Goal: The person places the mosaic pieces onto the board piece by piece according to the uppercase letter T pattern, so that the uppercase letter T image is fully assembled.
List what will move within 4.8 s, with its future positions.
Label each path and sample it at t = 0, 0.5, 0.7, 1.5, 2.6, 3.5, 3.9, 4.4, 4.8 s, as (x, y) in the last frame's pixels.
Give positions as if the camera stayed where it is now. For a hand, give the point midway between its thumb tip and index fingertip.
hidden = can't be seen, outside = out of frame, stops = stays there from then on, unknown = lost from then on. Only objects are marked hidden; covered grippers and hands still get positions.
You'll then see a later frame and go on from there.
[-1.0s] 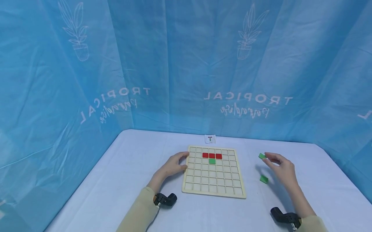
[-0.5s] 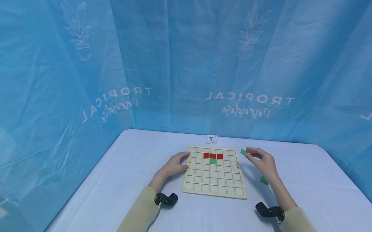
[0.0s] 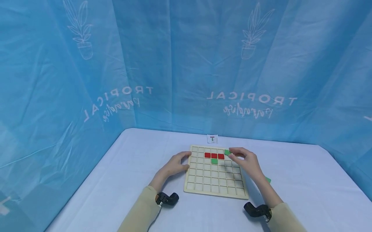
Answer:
green square mosaic tile: (227, 153) (221, 155) (219, 156) (216, 165) stops
right hand: (225, 152) (218, 153) (216, 155) (213, 164) (210, 166) (215, 157) (226, 150) (249, 154) (262, 160)

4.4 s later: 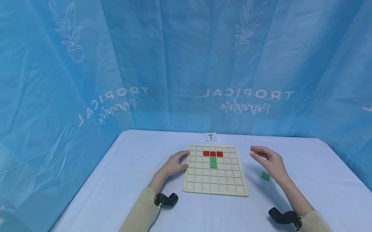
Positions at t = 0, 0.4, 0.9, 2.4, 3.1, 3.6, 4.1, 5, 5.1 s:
green square mosaic tile: (266, 176) (266, 176) (266, 176) (265, 171) (257, 159) (235, 156) (220, 155) (214, 162) (214, 163)
right hand: (247, 151) (260, 156) (263, 165) (261, 170) (253, 158) (231, 155) (216, 155) (209, 162) (209, 163)

